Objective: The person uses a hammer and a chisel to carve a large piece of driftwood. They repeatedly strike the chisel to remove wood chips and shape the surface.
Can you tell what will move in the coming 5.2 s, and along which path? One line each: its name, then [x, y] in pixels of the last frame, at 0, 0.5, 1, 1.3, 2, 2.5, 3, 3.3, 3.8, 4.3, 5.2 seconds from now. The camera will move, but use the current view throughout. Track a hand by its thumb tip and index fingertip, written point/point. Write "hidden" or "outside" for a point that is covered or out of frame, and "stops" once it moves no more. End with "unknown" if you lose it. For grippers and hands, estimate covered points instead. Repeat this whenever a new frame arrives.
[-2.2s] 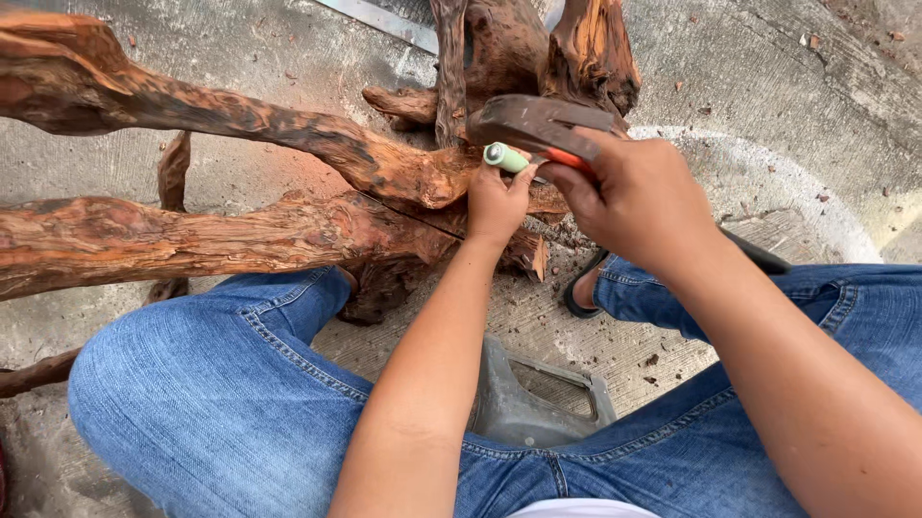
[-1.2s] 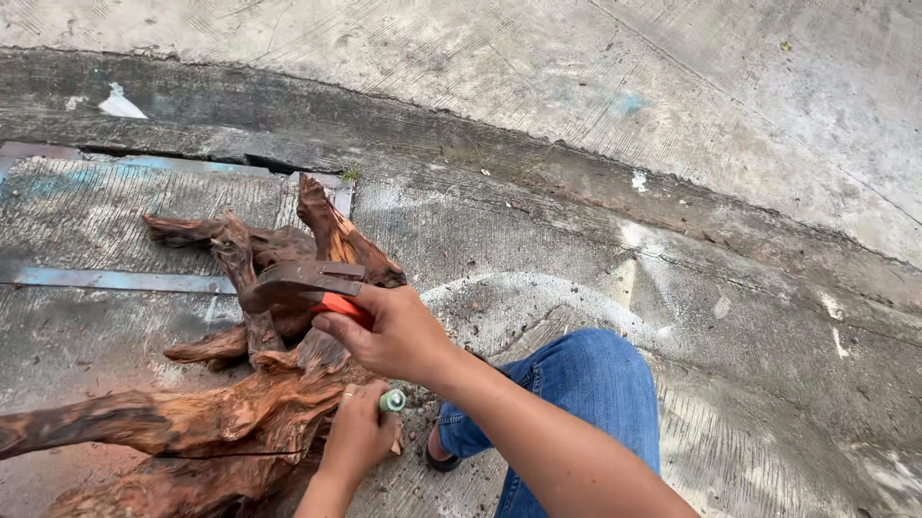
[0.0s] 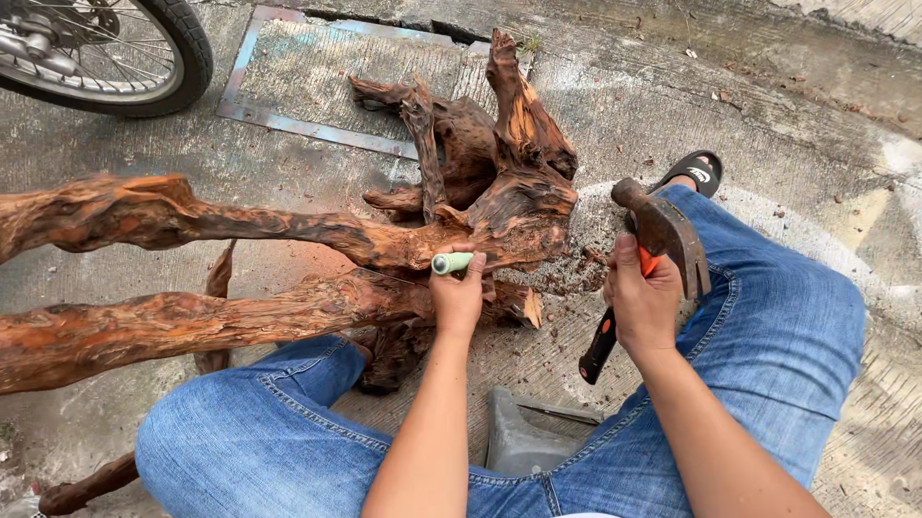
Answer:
claw hammer with orange and black handle: [644, 260] [632, 260] [631, 270] [569, 302] [517, 325] [493, 282] [458, 292] [465, 272] [425, 321] [438, 296] [471, 264]
chisel with pale green handle: [454, 262] [467, 259] [489, 271] [487, 272] [465, 261] [477, 253] [467, 255] [466, 256] [465, 258] [472, 242] [478, 250]
left hand: [481, 254]/[469, 249] [496, 254]/[480, 247] [504, 267]/[507, 259] [508, 260]/[497, 249] [491, 257]/[489, 244] [498, 245]/[486, 238] [496, 239]/[480, 235] [491, 245]/[480, 239] [487, 251]/[480, 244] [490, 249]/[487, 240] [496, 249]/[491, 242]
right hand: [625, 234]/[610, 263] [609, 237]/[600, 260] [608, 246]/[601, 268] [547, 306]/[551, 311] [510, 340]/[500, 318] [493, 292]/[484, 279] [467, 299]/[474, 295] [462, 276]/[475, 275] [426, 327]/[444, 311] [434, 314]/[449, 297] [463, 275]/[481, 270]

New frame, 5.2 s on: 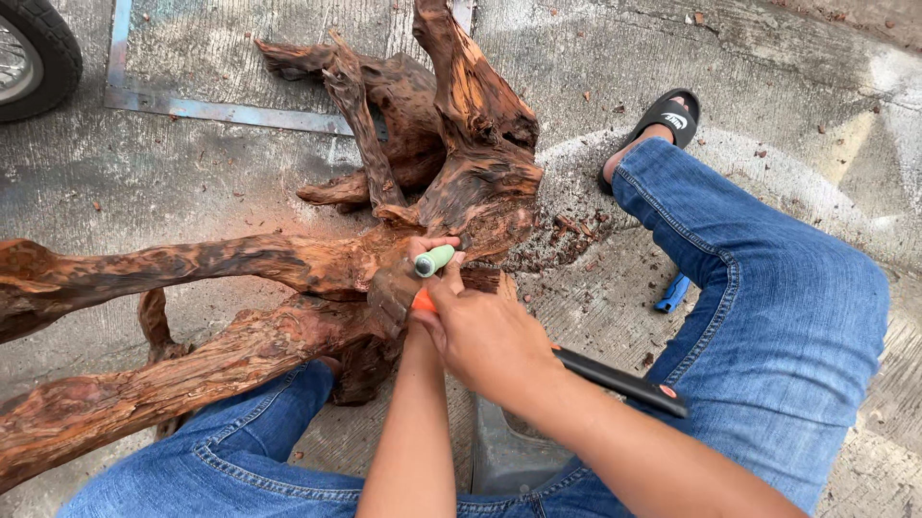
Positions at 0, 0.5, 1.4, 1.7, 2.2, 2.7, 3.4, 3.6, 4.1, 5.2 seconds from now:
claw hammer with orange and black handle: [424, 301] [374, 367] [415, 305] [374, 358] [424, 341] [436, 306] [425, 324] [430, 316] [400, 339] [368, 366]
left hand: [456, 254]/[449, 248] [452, 252]/[442, 246] [465, 256]/[447, 252] [450, 252]/[434, 248] [458, 248]/[449, 244] [464, 251]/[457, 246] [457, 247]/[449, 243] [459, 251]/[451, 245] [458, 242]/[444, 245] [438, 253]/[437, 249]
right hand: [414, 321]/[437, 303] [375, 379]/[400, 347] [410, 316]/[426, 298] [368, 381]/[399, 358] [420, 355]/[434, 324] [431, 321]/[445, 300] [421, 337]/[440, 287] [422, 347]/[438, 314] [406, 349]/[424, 329] [376, 375]/[392, 344]

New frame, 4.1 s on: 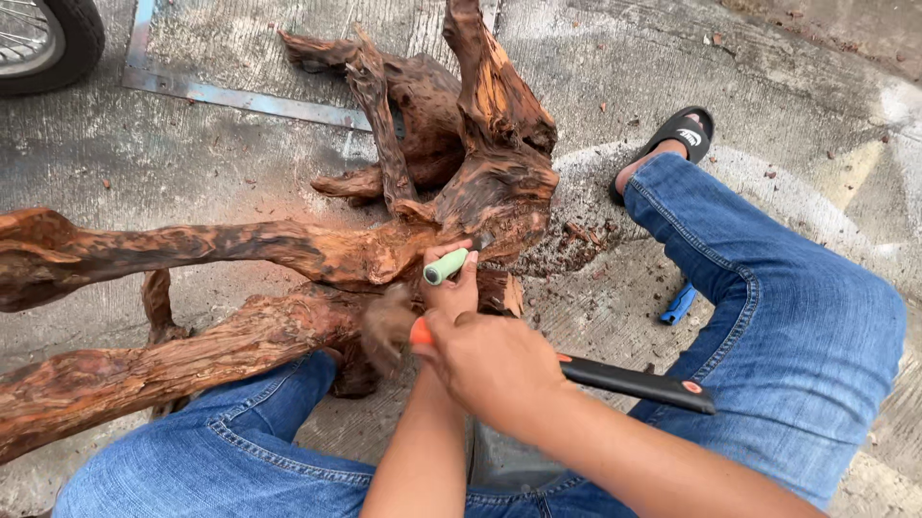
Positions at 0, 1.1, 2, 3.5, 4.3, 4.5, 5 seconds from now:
claw hammer with orange and black handle: [421, 332] [388, 357] [446, 304] [432, 336] [480, 348] [484, 358] [470, 339]
chisel with pale green handle: [448, 265] [438, 261] [453, 257] [458, 260] [468, 267] [473, 269] [460, 264]
left hand: [474, 242]/[460, 244] [452, 252]/[451, 248] [464, 249]/[444, 253] [478, 261]/[463, 257] [492, 260]/[475, 248] [494, 264]/[475, 251] [483, 257]/[464, 244]
right hand: [427, 342]/[444, 325] [396, 366]/[412, 337] [436, 328]/[441, 292] [434, 359]/[433, 327] [483, 356]/[469, 322] [488, 370]/[476, 339] [463, 369]/[461, 341]

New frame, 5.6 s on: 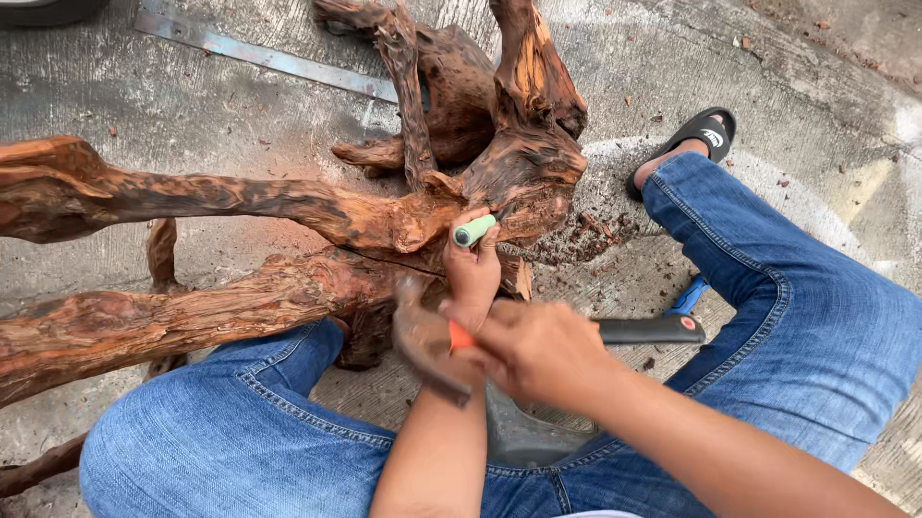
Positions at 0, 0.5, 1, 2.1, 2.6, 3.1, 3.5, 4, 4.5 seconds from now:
claw hammer with orange and black handle: [461, 335] [465, 314] [474, 294] [444, 277] [405, 302] [458, 243] [444, 327] [463, 303] [465, 299]
chisel with pale green handle: [475, 229] [485, 223] [478, 228] [465, 213] [475, 209] [475, 221] [482, 220] [485, 211] [496, 204]
left hand: [494, 219]/[483, 210] [504, 222]/[493, 207] [503, 220]/[485, 210] [481, 203]/[465, 197] [496, 205]/[482, 201] [495, 206]/[481, 202] [502, 224]/[492, 208] [508, 206]/[494, 196] [518, 201]/[503, 192]
right hand: [466, 331]/[459, 291] [468, 336]/[456, 292] [471, 304]/[469, 267] [443, 292]/[444, 257] [407, 315]/[409, 276] [447, 251]/[461, 229] [437, 349]/[438, 301] [457, 322]/[456, 281] [467, 317]/[462, 269]

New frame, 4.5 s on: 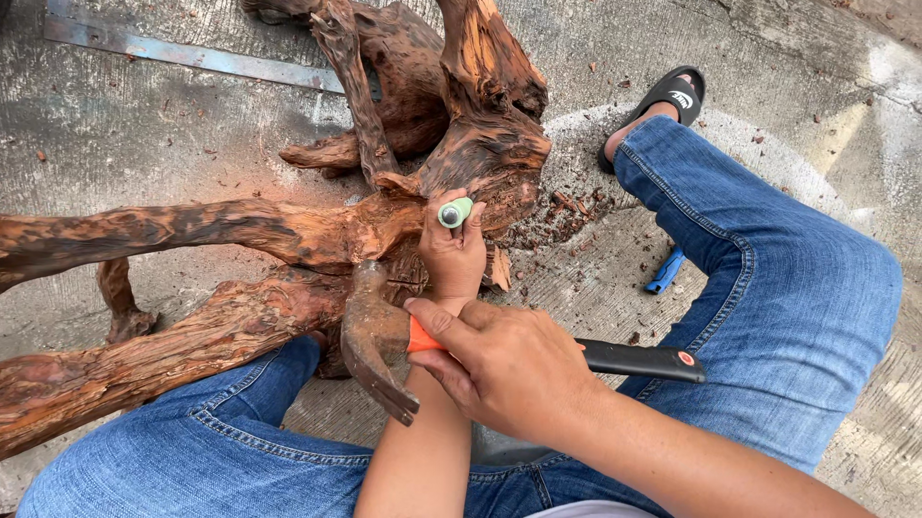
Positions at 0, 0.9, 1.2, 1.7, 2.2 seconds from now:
claw hammer with orange and black handle: [422, 335] [460, 241] [567, 138] [559, 167] [506, 114]
chisel with pale green handle: [455, 211] [456, 204] [440, 174] [487, 158] [468, 147]
left hand: [478, 206]/[462, 198] [468, 193]/[448, 186] [462, 180]/[451, 167] [502, 176]/[479, 139] [492, 170]/[471, 137]
right hand: [425, 355]/[417, 301] [464, 246]/[466, 222] [553, 146]/[559, 184] [548, 168]/[535, 162] [500, 128]/[516, 156]

